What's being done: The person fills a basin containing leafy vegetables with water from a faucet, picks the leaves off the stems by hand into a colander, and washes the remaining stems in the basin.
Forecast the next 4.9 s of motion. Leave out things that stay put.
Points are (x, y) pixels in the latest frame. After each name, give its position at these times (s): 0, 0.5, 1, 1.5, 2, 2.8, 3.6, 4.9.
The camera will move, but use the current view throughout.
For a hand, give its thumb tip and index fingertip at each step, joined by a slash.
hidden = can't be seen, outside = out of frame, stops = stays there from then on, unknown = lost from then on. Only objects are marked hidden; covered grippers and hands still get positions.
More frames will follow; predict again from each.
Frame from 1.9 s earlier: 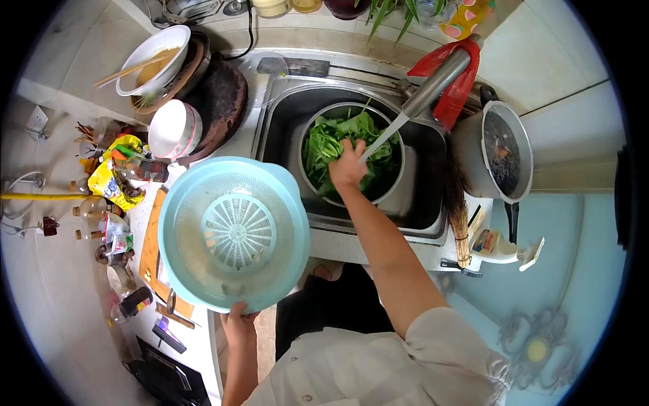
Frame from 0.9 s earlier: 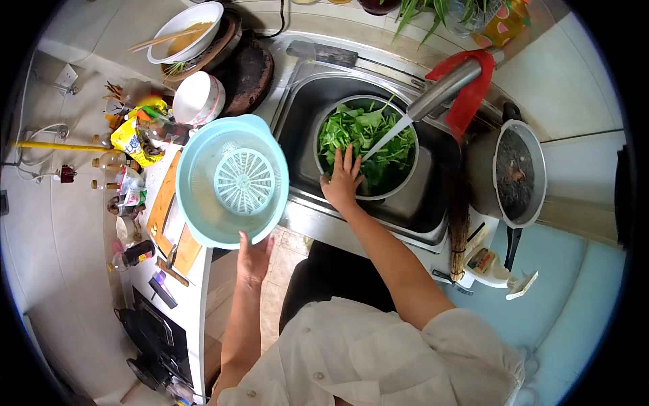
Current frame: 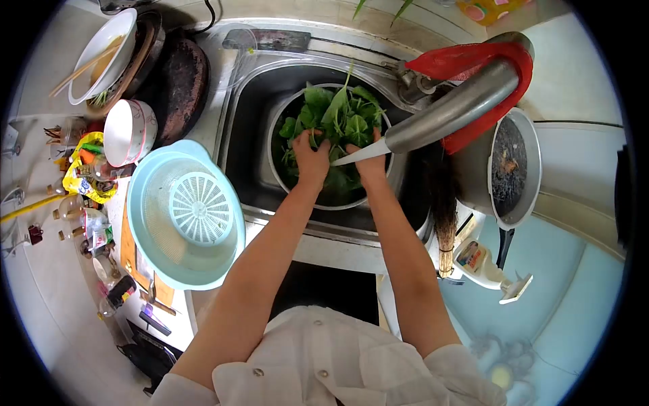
round metal basin: (331, 146) (331, 146) (331, 146) (331, 146) (332, 146) (339, 160) (341, 168) (339, 156)
bunch of leafy green vegetables: (335, 124) (332, 132) (333, 138) (332, 136) (326, 135) (326, 135) (326, 135) (334, 153)
left hand: (327, 142)/(318, 133) (326, 145)/(300, 142) (335, 169)/(322, 135) (314, 146)/(305, 113) (309, 75)/(305, 87) (308, 101)/(307, 117) (323, 119)/(331, 115) (311, 113)/(304, 104)
right hand: (344, 148)/(373, 129) (339, 179)/(346, 153) (382, 110)/(379, 97) (364, 157)/(365, 139) (399, 162)/(380, 152) (385, 185)/(390, 179) (384, 184)/(388, 177) (384, 168)/(399, 155)

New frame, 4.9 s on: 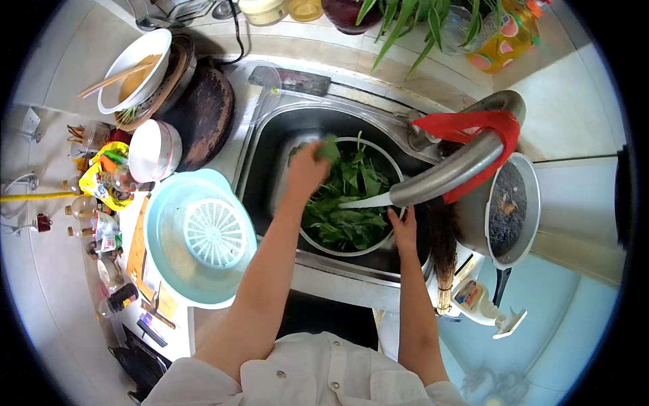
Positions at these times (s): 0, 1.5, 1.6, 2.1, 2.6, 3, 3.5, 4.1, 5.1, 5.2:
bunch of leafy green vegetables: (345, 195) (351, 192) (351, 191) (358, 197) (349, 203) (357, 202) stops
left hand: (327, 157)/(321, 147) (342, 224)/(339, 191) (356, 214)/(341, 193) (330, 200)/(343, 201) (322, 196)/(322, 190) (329, 204)/(309, 196) (318, 193)/(315, 191) (324, 186)/(333, 194) (344, 219)/(344, 194) (348, 221)/(348, 200)
right hand: (390, 210)/(405, 198) (355, 220)/(360, 204) (361, 218)/(369, 207) (329, 208)/(337, 210) (366, 195)/(368, 190) (337, 235)/(339, 223) (358, 208)/(363, 203) (326, 207)/(324, 199) (356, 199)/(359, 187) (349, 205)/(349, 195)

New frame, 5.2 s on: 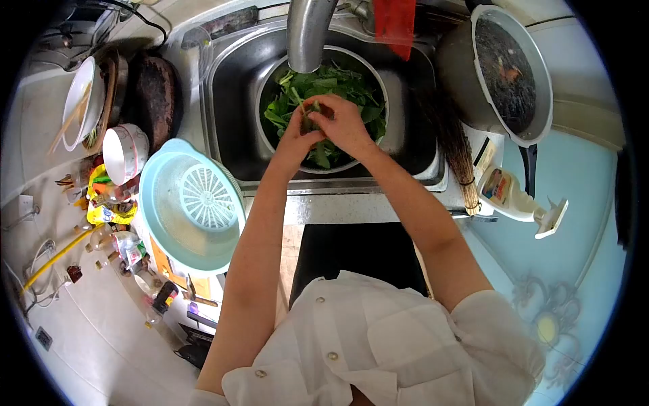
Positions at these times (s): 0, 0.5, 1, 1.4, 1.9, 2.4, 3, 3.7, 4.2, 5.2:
left hand: (321, 131)/(315, 109) (298, 116)/(301, 104) (318, 126)/(315, 120) (301, 113)/(295, 107) (303, 115)/(300, 107) (282, 102)/(278, 96) (278, 92)/(279, 91) (283, 111)/(284, 110) (306, 120)/(300, 124) (312, 110)/(312, 98)
right hand: (313, 113)/(309, 104) (340, 92)/(349, 80) (314, 119)/(317, 119) (329, 107)/(325, 105) (313, 111)/(315, 111) (314, 69)/(311, 65) (309, 100)/(306, 93) (323, 111)/(323, 97) (317, 118)/(317, 104) (330, 108)/(326, 100)

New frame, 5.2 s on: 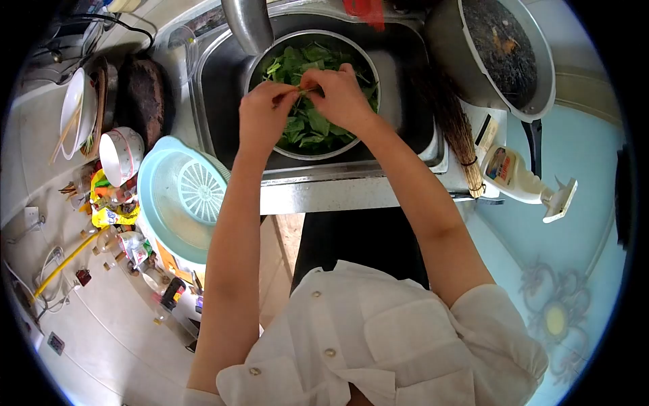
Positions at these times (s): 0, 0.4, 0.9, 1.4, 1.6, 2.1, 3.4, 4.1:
bunch of leafy green vegetables: (312, 95) (312, 95) (312, 95) (308, 93) (307, 91) (313, 90) (314, 91) (314, 82)
left hand: (294, 94)/(294, 83) (287, 101)/(289, 96) (261, 87)/(266, 92) (290, 113)/(272, 105) (305, 126)/(292, 104) (325, 132)/(300, 77) (301, 97)/(294, 83) (320, 133)/(302, 94)
right hand: (314, 92)/(309, 84) (303, 99)/(304, 86) (294, 91)/(297, 79) (328, 118)/(338, 78) (325, 113)/(330, 80) (311, 85)/(321, 65) (311, 88)/(314, 71) (326, 124)/(320, 88)

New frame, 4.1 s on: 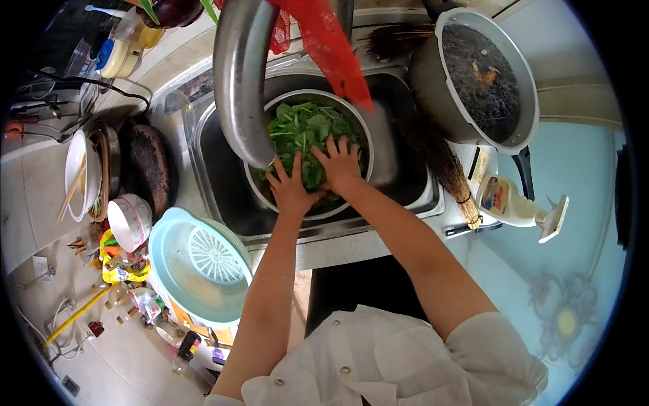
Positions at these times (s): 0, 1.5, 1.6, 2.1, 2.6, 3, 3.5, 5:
left hand: (320, 194)/(299, 157) (295, 166)/(281, 151) (291, 163)/(274, 148) (286, 161)/(267, 151) (296, 177)/(285, 171) (277, 145)/(278, 131) (267, 154)/(259, 152) (289, 173)/(297, 164)
right hand: (325, 183)/(315, 149) (322, 159)/(319, 143) (316, 157)/(316, 140) (328, 136)/(330, 122) (312, 66)/(309, 44) (297, 63)/(299, 50) (303, 88)/(305, 65) (298, 184)/(302, 185)

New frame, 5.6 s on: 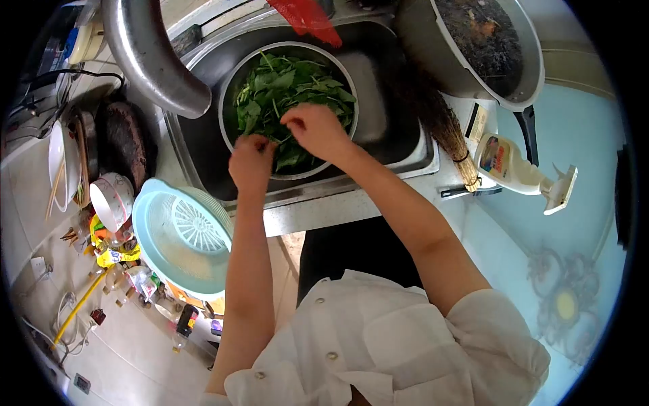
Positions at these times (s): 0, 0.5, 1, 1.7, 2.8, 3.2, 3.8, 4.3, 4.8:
left hand: (269, 144)/(263, 139) (263, 148)/(261, 148) (251, 149)/(250, 146) (264, 150)/(262, 143) (249, 133)/(246, 126) (232, 132)/(227, 124) (253, 134)/(257, 131) (254, 134)/(241, 130) (264, 123)/(252, 118)
right hand: (294, 119)/(289, 116) (279, 145)/(261, 120) (278, 140)/(273, 138) (281, 147)/(277, 143) (274, 144)/(265, 129) (280, 108)/(289, 99) (279, 151)/(267, 139) (311, 136)/(305, 127) (292, 114)/(297, 103)

